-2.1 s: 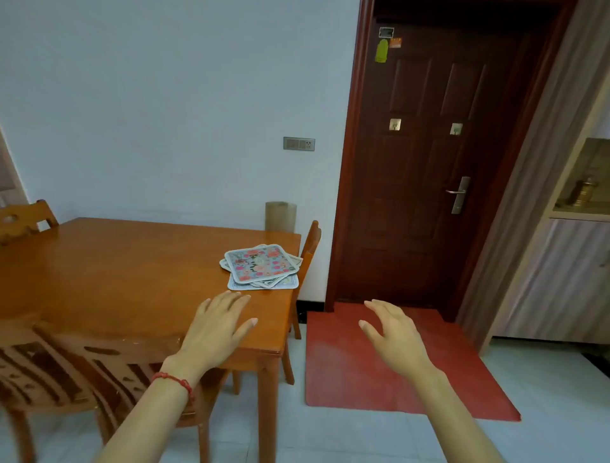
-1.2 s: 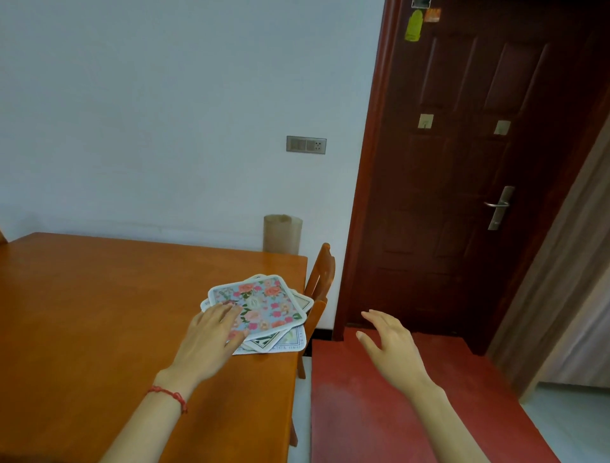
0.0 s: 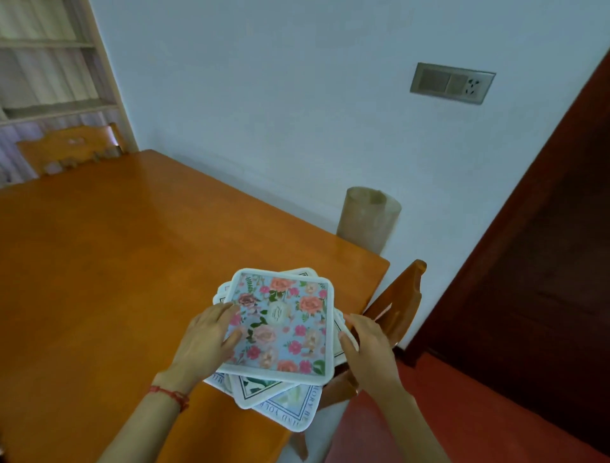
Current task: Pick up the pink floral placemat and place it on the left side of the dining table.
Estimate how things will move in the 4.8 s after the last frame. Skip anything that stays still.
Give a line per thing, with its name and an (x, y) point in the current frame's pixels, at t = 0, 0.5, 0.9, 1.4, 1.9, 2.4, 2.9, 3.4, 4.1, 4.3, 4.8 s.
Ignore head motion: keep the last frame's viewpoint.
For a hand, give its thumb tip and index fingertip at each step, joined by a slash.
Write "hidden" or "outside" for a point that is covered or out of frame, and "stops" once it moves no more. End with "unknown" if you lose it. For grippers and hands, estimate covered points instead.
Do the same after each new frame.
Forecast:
pink floral placemat: (278, 323) (278, 323) (275, 322) (276, 328) (276, 327) (267, 305) (254, 306) (234, 340) outside outside outside
left hand: (244, 323)/(239, 300) (241, 304)/(237, 289) (236, 303)/(232, 296) (230, 308)/(225, 303) (224, 306)/(225, 304) (211, 292)/(214, 289) (182, 302)/(180, 298) (143, 367)/(135, 363) outside outside unknown
right hand: (342, 332)/(341, 312) (318, 306)/(317, 298) (319, 311)/(324, 308) (328, 321)/(331, 324) (323, 316)/(325, 314) (315, 286)/(320, 284) (311, 271)/(310, 267) (293, 283)/(291, 278) (167, 420)/(161, 412) outside outside

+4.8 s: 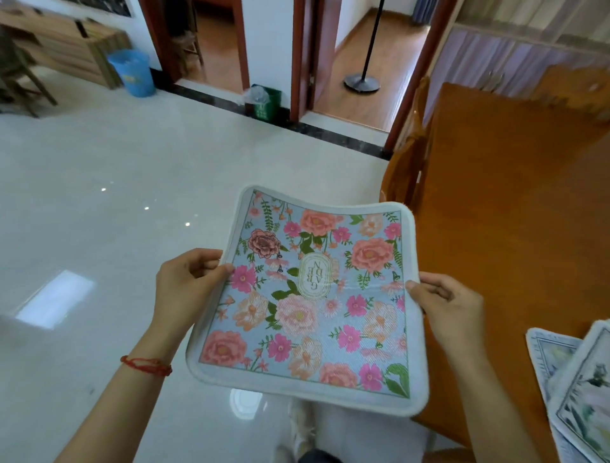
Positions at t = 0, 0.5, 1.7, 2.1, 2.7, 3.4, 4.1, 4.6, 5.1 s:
pink floral placemat: (312, 293) (309, 217) (344, 125) (393, 126) (445, 138) (488, 198) (494, 229) (484, 243) (485, 246)
left hand: (231, 261)/(226, 254) (244, 195)/(239, 189) (314, 99)/(314, 93) (371, 94)/(372, 93) (446, 110)/(451, 106) (493, 162)/(499, 161) (496, 198)/(500, 198) (489, 209)/(493, 211) (480, 208)/(483, 209)
right hand: (409, 283)/(410, 274) (385, 209)/(387, 203) (400, 145)/(404, 137) (445, 153)/(449, 150) (475, 175)/(478, 172) (517, 246)/(518, 252) (508, 273)/(509, 278) (492, 291)/(495, 294) (503, 297)/(507, 302)

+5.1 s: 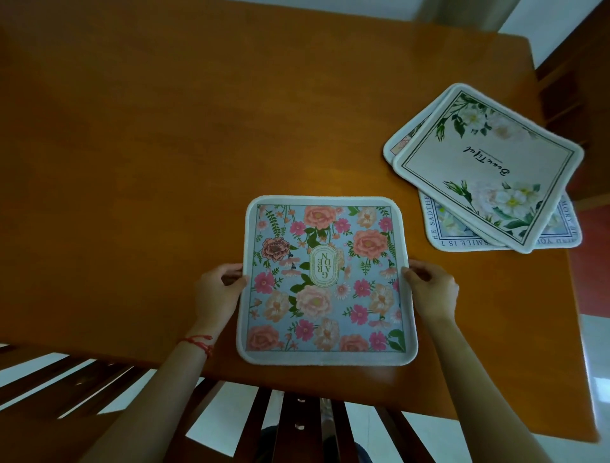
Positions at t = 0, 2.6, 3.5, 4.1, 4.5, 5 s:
pink floral placemat: (325, 275) (311, 269) (310, 271) (311, 273) (310, 275) (308, 277)
left hand: (247, 273)/(242, 264) (243, 227)/(243, 214) (234, 247)/(236, 233) (234, 278)/(233, 262) unknown
right hand: (407, 268)/(406, 260) (400, 292)/(406, 282) (394, 271)/(397, 256) (374, 240)/(379, 229) unknown

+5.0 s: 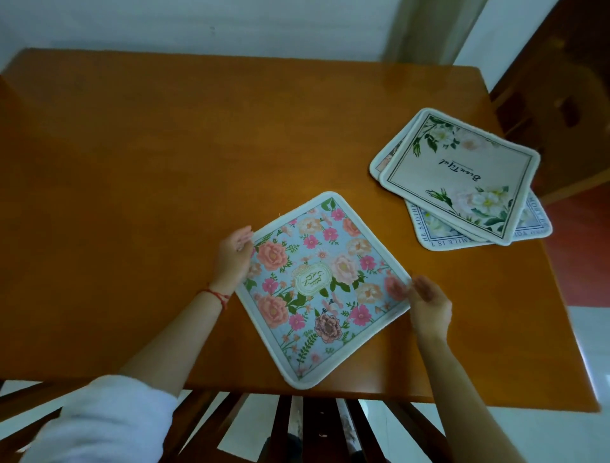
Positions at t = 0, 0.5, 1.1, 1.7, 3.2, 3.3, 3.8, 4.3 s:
left hand: (251, 240)/(249, 226) (259, 227)/(262, 216) (249, 264)/(248, 256) (257, 288)/(261, 274) (254, 287)/(252, 270) (261, 286)/(259, 271) (287, 320)/(284, 294) (308, 397)/(295, 364)
right hand: (404, 280)/(416, 274) (402, 318)/(410, 304) (402, 281)/(406, 263) (398, 282)/(397, 266) (398, 283)/(394, 269) (397, 285)/(394, 271) (381, 318)/(388, 291) (398, 394)/(406, 352)

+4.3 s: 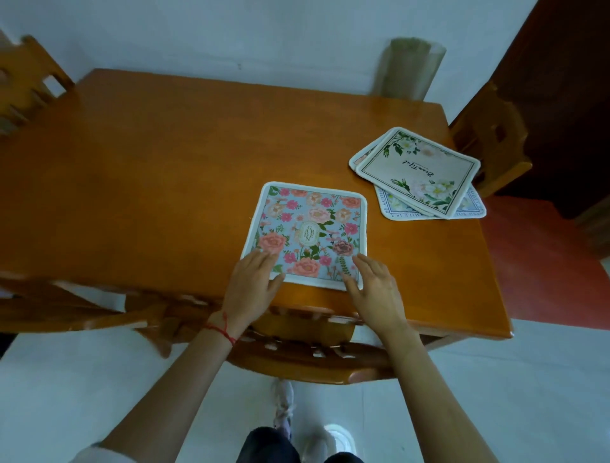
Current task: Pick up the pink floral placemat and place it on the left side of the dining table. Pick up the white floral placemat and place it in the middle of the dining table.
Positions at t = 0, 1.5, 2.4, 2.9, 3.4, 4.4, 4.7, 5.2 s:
left hand: (283, 276)/(276, 258) outside outside outside outside (589, 145)/(556, 150) (553, 134)/(531, 132) (518, 126)/(494, 129)
right hand: (344, 273)/(353, 253) outside outside outside outside outside (597, 130)/(587, 129) (551, 104)/(532, 103)

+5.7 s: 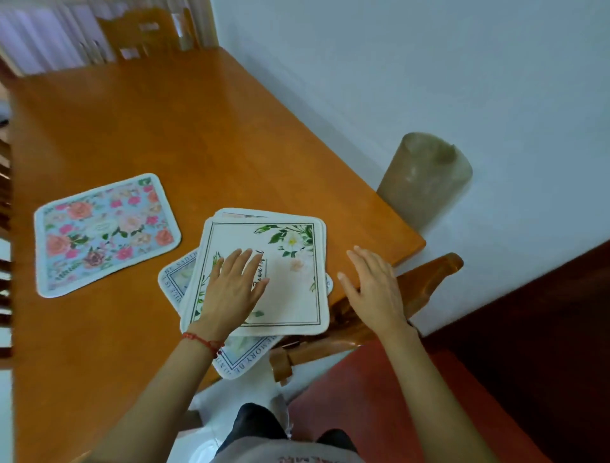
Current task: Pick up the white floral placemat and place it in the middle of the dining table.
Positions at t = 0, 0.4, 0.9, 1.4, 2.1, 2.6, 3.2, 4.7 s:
white floral "Beautiful" placemat: (259, 275) (259, 275) (259, 275) (262, 270) (264, 271) (266, 273) (253, 260) outside
left hand: (265, 279)/(253, 268) (228, 279)/(218, 274) (224, 293)/(210, 298) (227, 322)/(202, 326) (237, 325)/(221, 326) (240, 327)/(222, 323) (211, 315)/(196, 310) outside
right hand: (342, 272)/(349, 256) (299, 242)/(305, 229) (273, 230)/(269, 217) (262, 225)/(256, 214) (265, 223)/(259, 212) (269, 224)/(267, 217) (263, 211)/(262, 204) (69, 413)/(59, 404)

